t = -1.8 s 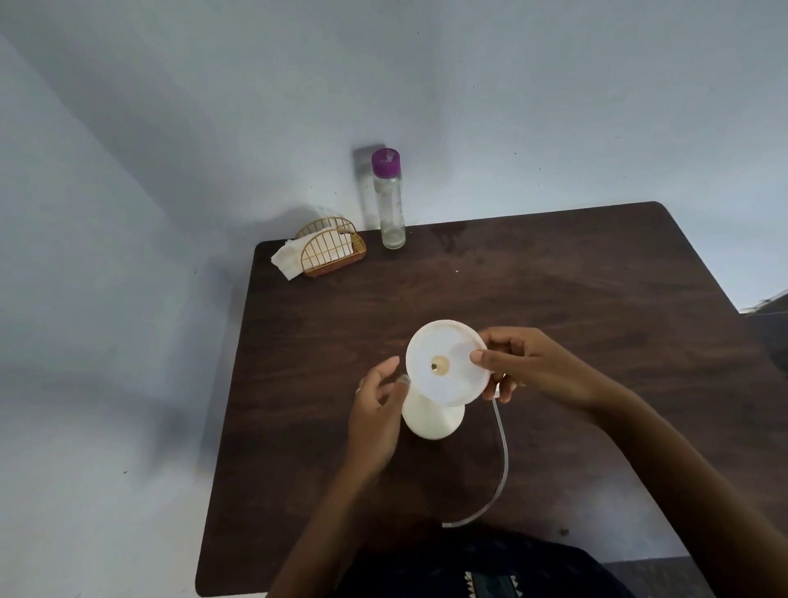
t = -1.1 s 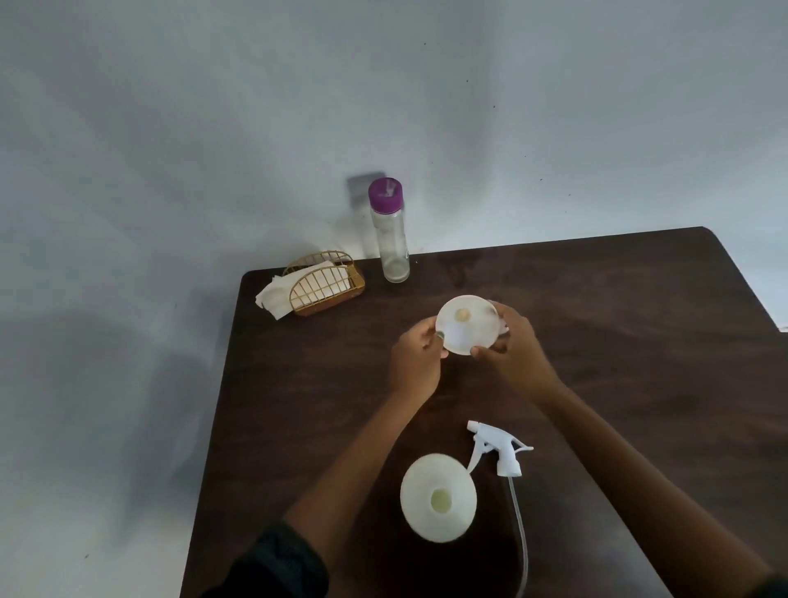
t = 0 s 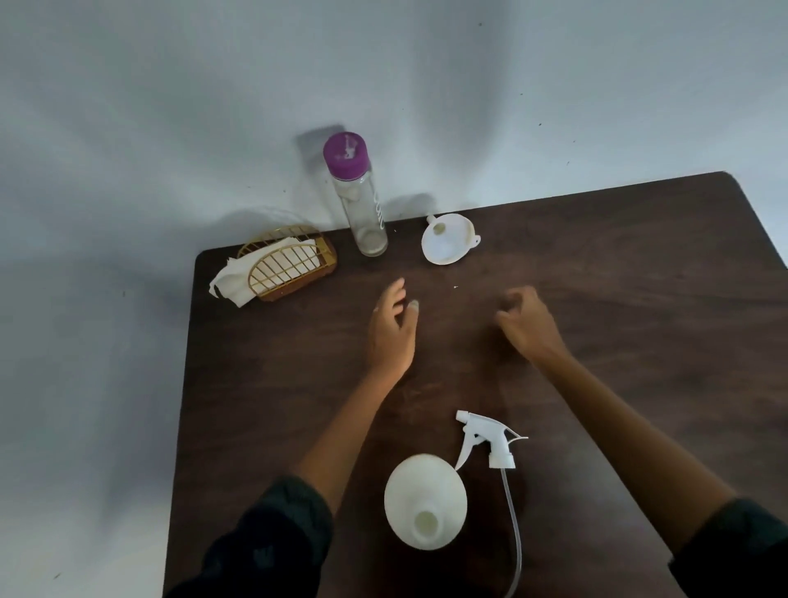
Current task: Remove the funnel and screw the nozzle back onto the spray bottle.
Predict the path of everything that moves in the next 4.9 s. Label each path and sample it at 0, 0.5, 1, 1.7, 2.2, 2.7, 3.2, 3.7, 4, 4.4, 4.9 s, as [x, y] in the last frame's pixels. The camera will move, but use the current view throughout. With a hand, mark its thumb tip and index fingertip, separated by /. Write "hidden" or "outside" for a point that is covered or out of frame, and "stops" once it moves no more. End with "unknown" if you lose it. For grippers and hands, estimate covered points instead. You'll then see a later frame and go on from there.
white trigger spray nozzle with tube: [486, 433] [486, 433] [485, 419] [521, 383] [624, 329] [648, 327] [632, 312] [449, 396] [436, 429] [437, 440] [436, 441]
translucent spray bottle: [425, 502] [425, 502] [425, 502] [425, 502] [425, 502] [434, 501] [429, 490] [431, 489] [429, 485] [428, 491] [427, 491]
left hand: [414, 303]/[402, 280] [365, 526]/[372, 516] outside outside [465, 597]/[468, 587] [451, 566]/[460, 530] [435, 562]/[430, 507] [432, 543]/[427, 522] [426, 538]/[419, 489] [428, 551]/[419, 492] [433, 556]/[423, 491]
right hand: [498, 314]/[508, 294] [507, 465]/[537, 448] [483, 460]/[519, 435] [526, 430]/[523, 431] [647, 364]/[627, 362] [654, 367]/[648, 372] [607, 389]/[614, 387] [432, 514]/[450, 469] [422, 530]/[434, 504] [422, 533]/[432, 494] [407, 529]/[442, 496]

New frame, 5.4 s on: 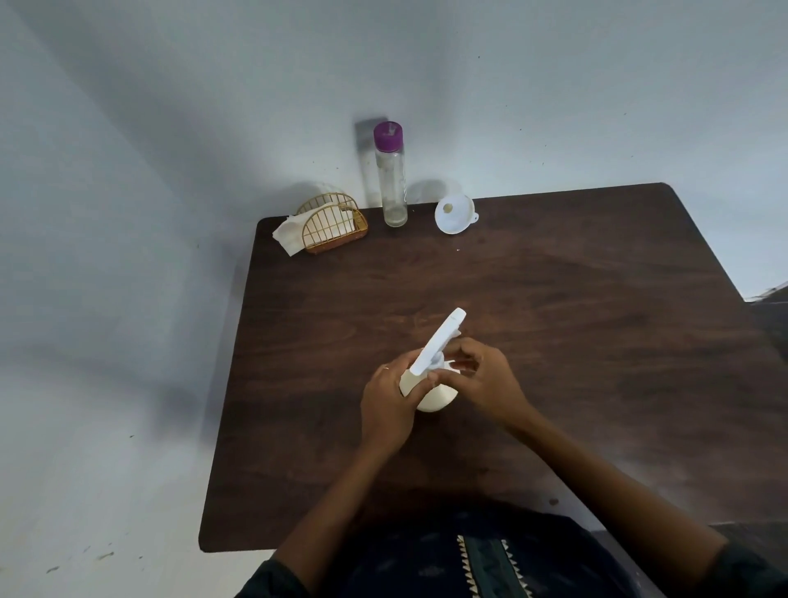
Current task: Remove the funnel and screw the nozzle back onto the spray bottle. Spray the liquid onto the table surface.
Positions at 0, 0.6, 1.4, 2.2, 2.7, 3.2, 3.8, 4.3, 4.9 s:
white trigger spray nozzle with tube: [440, 342] [439, 343] [438, 343] [439, 347] [438, 349] [439, 377] [434, 413] [509, 375] [573, 376]
translucent spray bottle: [430, 387] [427, 389] [428, 389] [427, 390] [427, 390] [427, 413] [448, 494] [535, 463] [596, 452]
left hand: [440, 370]/[430, 350] [433, 371]/[422, 351] [428, 372]/[426, 351] [432, 369]/[425, 350] [430, 371]/[421, 353] [455, 422]/[430, 366] [490, 475]/[452, 422] [583, 447]/[490, 410] [612, 423]/[525, 412]
right hand: [430, 372]/[434, 352] [417, 367]/[437, 349] [414, 378]/[432, 349] [418, 369]/[430, 354] [415, 369]/[435, 358] [434, 382]/[436, 370] [444, 372]/[453, 389] [464, 343]/[452, 357] [496, 357]/[495, 374]

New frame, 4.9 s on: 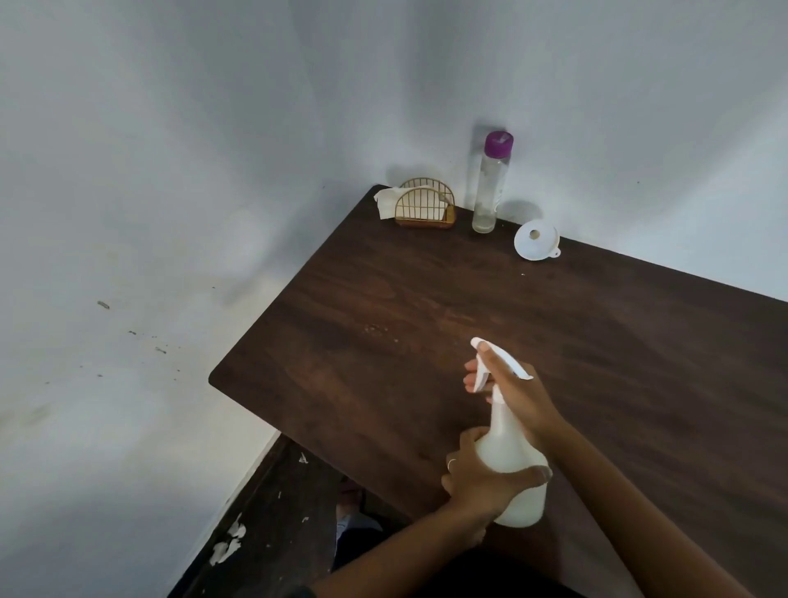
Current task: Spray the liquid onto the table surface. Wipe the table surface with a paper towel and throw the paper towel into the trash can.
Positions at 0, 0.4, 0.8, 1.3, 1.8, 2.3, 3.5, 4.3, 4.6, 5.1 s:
white trigger spray nozzle with tube: [500, 360] [595, 426] [597, 414] [588, 340] [628, 239] [645, 200] stops
translucent spray bottle: [512, 469] [580, 548] [574, 525] [542, 419] [597, 312] [613, 255] stops
left hand: [554, 467]/[488, 425] [635, 564]/[561, 492] [648, 563]/[563, 476] [595, 437]/[538, 378] [631, 320]/[583, 277] [639, 288]/[601, 245] [463, 325]/[473, 297] [364, 240]/[368, 230] [378, 215]/[373, 206] [385, 201]/[379, 200]
right hand: [479, 352]/[470, 365] [575, 401]/[554, 422] [566, 405]/[555, 403] [555, 365]/[581, 354] [604, 260]/[624, 253] [621, 224]/[631, 229] [496, 333]/[489, 321] [388, 249]/[382, 241] [394, 206]/[398, 188] [406, 215]/[412, 184]

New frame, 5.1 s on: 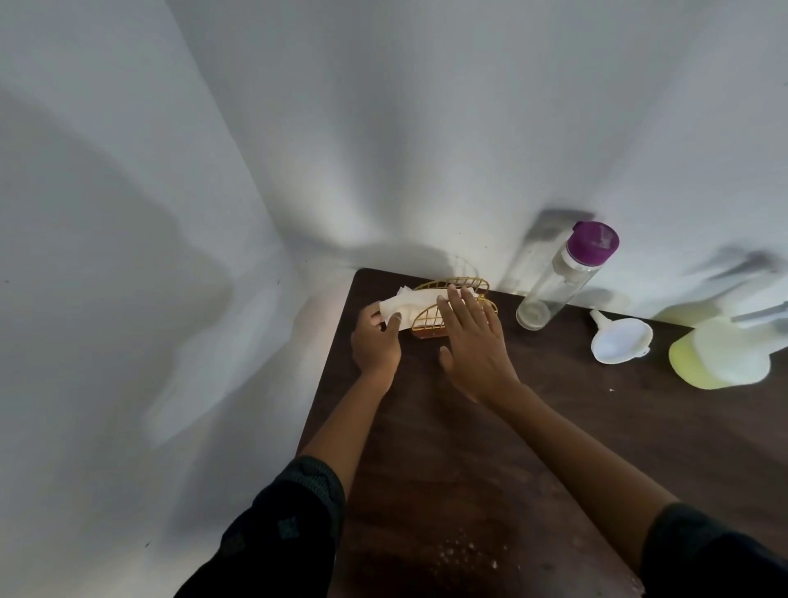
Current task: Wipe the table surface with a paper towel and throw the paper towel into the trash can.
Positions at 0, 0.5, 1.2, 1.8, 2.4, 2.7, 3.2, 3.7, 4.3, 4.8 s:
white paper towel: [416, 306] [434, 286] [458, 252] [524, 485] [578, 595] outside outside [563, 533] [411, 477] [505, 412]
left hand: [396, 314]/[380, 307] [416, 281]/[416, 283] [438, 240]/[434, 240] [511, 460]/[512, 449] [545, 549]/[580, 557] [569, 567]/[566, 547] outside/[590, 558] [460, 524]/[457, 495] [347, 573]/[325, 525] [365, 595]/[339, 535]
right hand: [445, 346]/[443, 294] [449, 318]/[462, 265] [485, 232]/[491, 261] [550, 480]/[532, 455] outside outside outside/[623, 526] [582, 552]/[576, 528] [398, 527]/[388, 482] [518, 444]/[498, 415]

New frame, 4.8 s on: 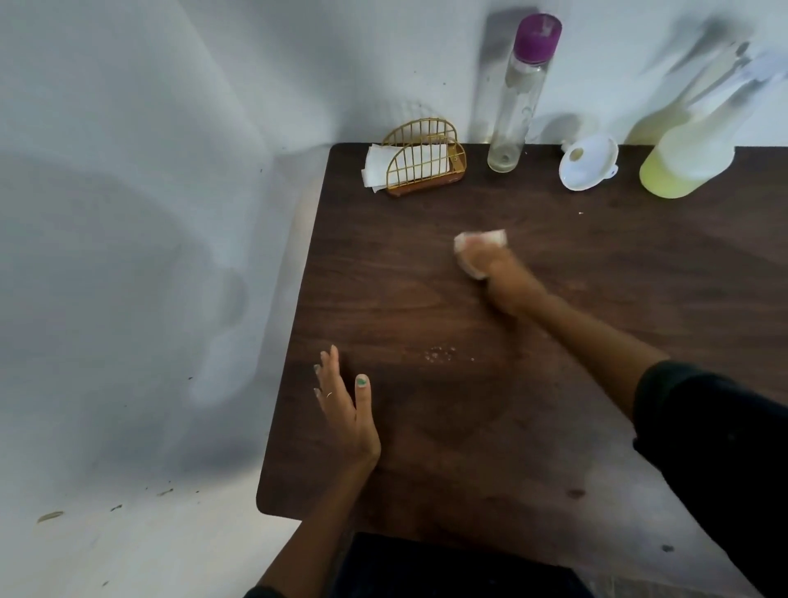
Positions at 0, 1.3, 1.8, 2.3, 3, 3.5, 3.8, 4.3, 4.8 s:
white paper towel: [479, 248] [378, 434] [514, 286] [567, 271] [516, 337] [484, 418] [585, 333] [542, 430] [749, 302]
left hand: [357, 372]/[336, 346] [348, 376]/[331, 350] [372, 382]/[345, 361] [389, 392]/[365, 379] [409, 399]/[384, 388] [435, 402]/[399, 388] [445, 403]/[406, 387] [461, 408]/[421, 388] [472, 410]/[432, 386]
right hand: [491, 269]/[472, 249] [397, 475]/[364, 462] [519, 324]/[510, 295] [581, 299]/[558, 276] [551, 378]/[531, 358] [515, 417]/[497, 395] [599, 351]/[571, 327] [550, 461]/[526, 432] [749, 335]/[733, 286]

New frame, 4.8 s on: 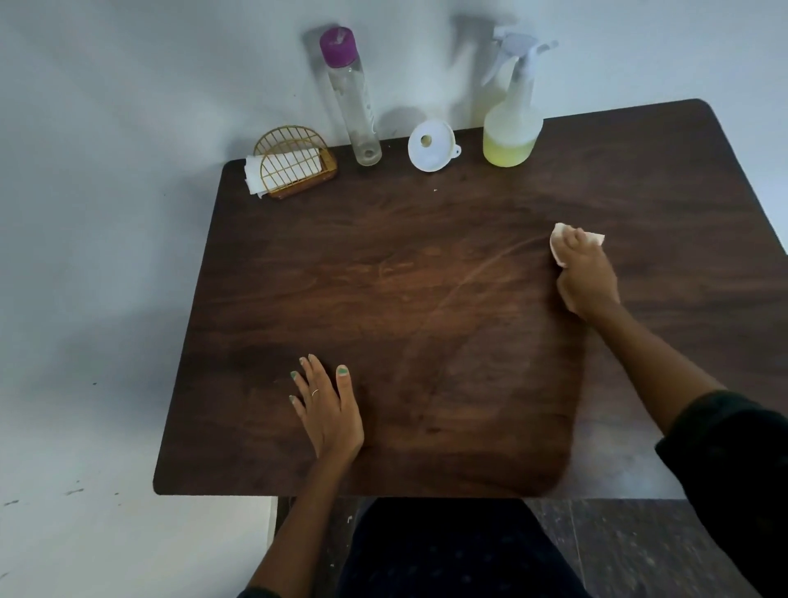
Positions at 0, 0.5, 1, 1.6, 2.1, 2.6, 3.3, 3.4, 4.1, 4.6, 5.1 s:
white paper towel: [573, 243] [424, 386] [493, 315] [410, 379] [426, 364] [414, 360] [526, 255] [510, 246] [284, 411] [502, 230] [375, 381]
left hand: [337, 370]/[306, 356] [346, 365]/[315, 352] [345, 363]/[315, 353] [344, 354]/[360, 343] [402, 351]/[405, 374] [398, 347]/[420, 363] [267, 373]/[264, 368] [257, 381]/[254, 379] [198, 412]/[194, 407] [244, 392]/[245, 388] [248, 389]/[250, 389]
right hand: [576, 271]/[561, 232] [440, 420]/[413, 397] [492, 345]/[488, 309] [425, 373]/[401, 356] [437, 359]/[440, 352] [411, 375]/[411, 357] [550, 282]/[531, 260] [523, 278]/[518, 250] [314, 416]/[312, 418] [509, 266]/[508, 242] [392, 383]/[372, 372]

